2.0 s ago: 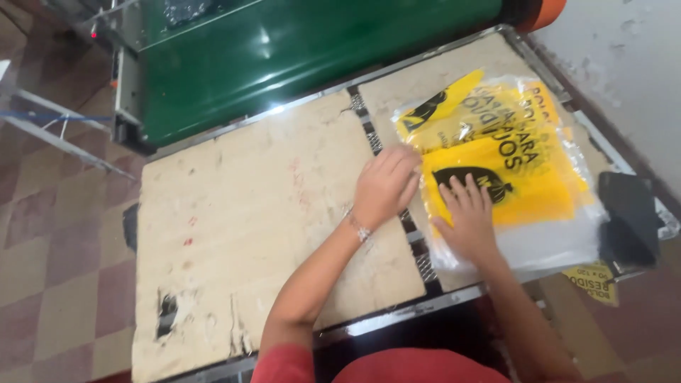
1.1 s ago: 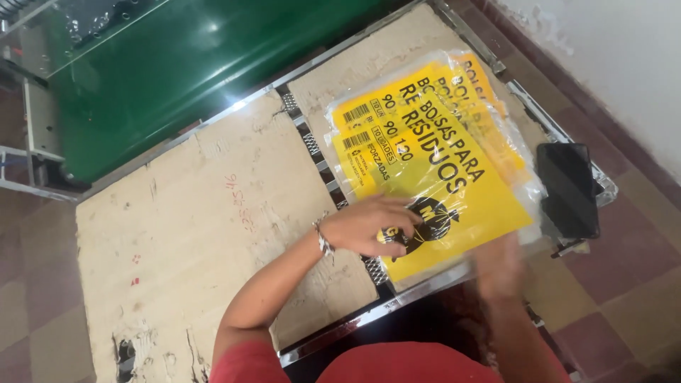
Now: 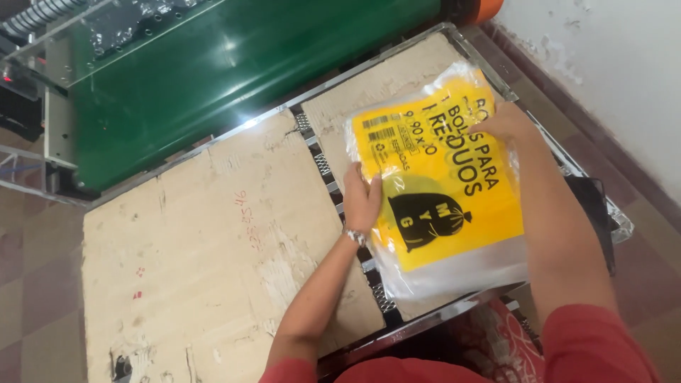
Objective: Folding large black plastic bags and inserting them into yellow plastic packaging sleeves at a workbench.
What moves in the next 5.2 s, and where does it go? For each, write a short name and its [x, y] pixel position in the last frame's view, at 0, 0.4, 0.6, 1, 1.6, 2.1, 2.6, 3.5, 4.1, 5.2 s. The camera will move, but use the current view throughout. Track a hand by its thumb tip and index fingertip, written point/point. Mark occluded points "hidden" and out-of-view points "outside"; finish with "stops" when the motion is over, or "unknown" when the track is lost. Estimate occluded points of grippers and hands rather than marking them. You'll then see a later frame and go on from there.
stack of yellow printed plastic sleeves: [438, 183] [429, 163] [432, 162] [427, 169] [425, 164] [402, 180] [412, 175] stops
yellow printed plastic sleeve: hidden hidden hidden hidden hidden [402, 154] [403, 148] [268, 263] [273, 262] [285, 284]
yellow printed plastic sleeve: hidden hidden hidden hidden hidden hidden hidden [404, 149] [400, 154] [263, 251]
left hand: [379, 172]/[362, 161] [362, 143]/[357, 127] [359, 142]/[352, 131] [373, 199]/[356, 172] [232, 273]/[225, 259] [236, 272]/[237, 268] [235, 272]/[239, 269] [212, 276]/[202, 258] [220, 272]/[216, 259] [208, 270]/[223, 266]
right hand: [459, 136]/[481, 118] [431, 108]/[444, 74] [390, 153]/[404, 119] [395, 152]/[407, 116] [395, 147]/[407, 112] [373, 170]/[383, 140] [405, 178]/[411, 185] [351, 193]/[366, 160] [367, 177]/[366, 174] [243, 315]/[246, 319]

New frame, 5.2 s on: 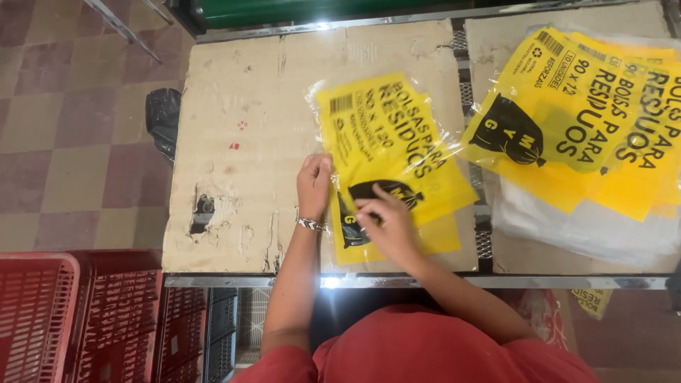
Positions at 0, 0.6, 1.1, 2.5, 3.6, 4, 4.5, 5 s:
stack of yellow printed plastic sleeves: [596, 154] [596, 154] [596, 154] [596, 154] [596, 154] [596, 154] [609, 139] [599, 133]
yellow printed plastic sleeve: [394, 162] [384, 173] [375, 187] hidden hidden hidden hidden hidden
yellow printed plastic sleeve: [553, 117] [556, 112] [428, 123] [391, 173] [568, 95] [594, 119] [620, 113] [614, 107]
left hand: [325, 157]/[337, 159] [328, 159]/[332, 168] [333, 163]/[334, 168] [332, 164]/[333, 155] [364, 173]/[355, 153] [381, 172]/[376, 155] [543, 179]/[526, 134] [538, 193]/[529, 155]
right hand: [357, 213]/[359, 218] [466, 155]/[485, 130] [404, 188]/[399, 182] [418, 179]/[437, 143] [657, 70]/[669, 64] outside outside [649, 90]/outside

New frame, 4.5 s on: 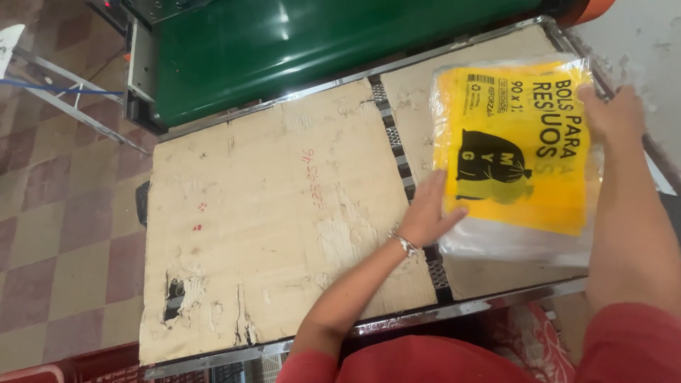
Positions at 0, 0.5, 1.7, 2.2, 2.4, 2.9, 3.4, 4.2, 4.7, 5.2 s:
stack of yellow printed plastic sleeves: [516, 160] [509, 154] [515, 161] [524, 163] [524, 163] [524, 163] [524, 163] [512, 156] [514, 149] [508, 146]
left hand: [467, 209]/[446, 169] [475, 220]/[458, 186] [317, 250]/[306, 224] [321, 257]/[309, 233] [322, 256]/[311, 233] [322, 255]/[311, 234] [321, 257]/[309, 235] [439, 234]/[423, 196] [531, 185]/[515, 139] [526, 183]/[511, 142]
right hand: [583, 85]/[621, 91] [545, 107]/[603, 79] [452, 141]/[475, 109] [386, 272]/[382, 241] [382, 280]/[377, 251] [382, 282]/[377, 251] [381, 281]/[377, 252] [570, 121]/[611, 123] [560, 99]/[591, 107] [563, 92]/[574, 94]

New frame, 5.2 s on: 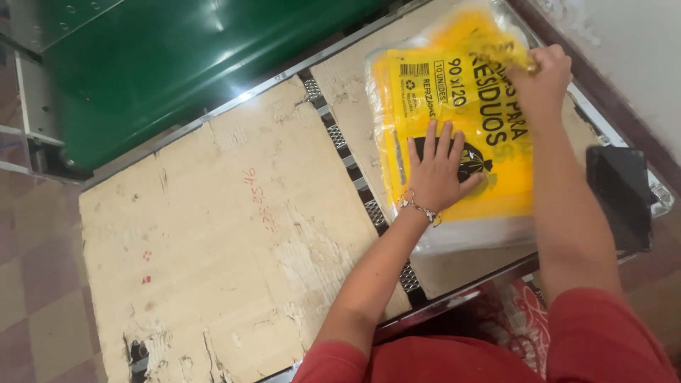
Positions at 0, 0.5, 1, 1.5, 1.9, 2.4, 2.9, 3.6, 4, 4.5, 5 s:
stack of yellow printed plastic sleeves: [458, 140] [463, 140] [465, 141] [475, 145] [462, 144] [456, 143] [466, 140] stops
left hand: [484, 175]/[461, 131] [486, 174]/[464, 132] [440, 155]/[435, 125] [423, 145]/[415, 134] [426, 147]/[417, 136] [422, 144]/[416, 134] [426, 145]/[419, 170] [425, 144]/[425, 141] [428, 145]/[427, 143] [435, 149]/[425, 171] [434, 150]/[429, 149]
right hand: [505, 66]/[517, 68] [484, 88]/[499, 71] [502, 102]/[510, 90] [501, 168]/[490, 136] [452, 122]/[456, 112] [446, 150]/[441, 113] [470, 86]/[481, 83] [469, 126]/[468, 95] [484, 150]/[492, 103] [509, 62]/[521, 74] [456, 114]/[462, 122]

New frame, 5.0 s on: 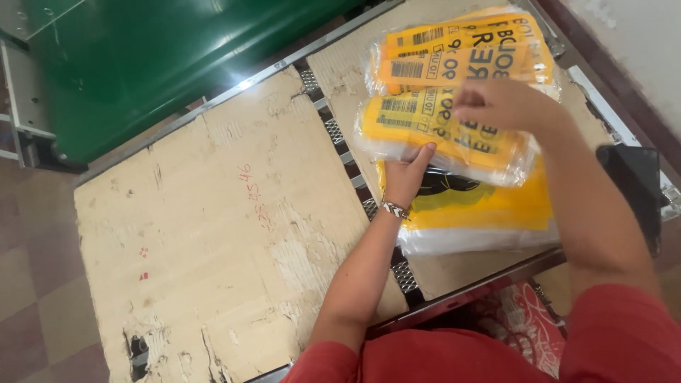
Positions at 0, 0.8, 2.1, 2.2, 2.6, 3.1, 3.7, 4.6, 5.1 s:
left hand: [433, 146]/[429, 144] [433, 149]/[420, 139] [433, 146]/[414, 173] [433, 145]/[414, 172] [429, 143]/[414, 171] [431, 142]/[416, 169] [421, 137]/[407, 168] [430, 140]/[418, 166] [430, 141]/[417, 168]
right hand: [457, 109]/[463, 117] [444, 16]/[454, 25] unknown

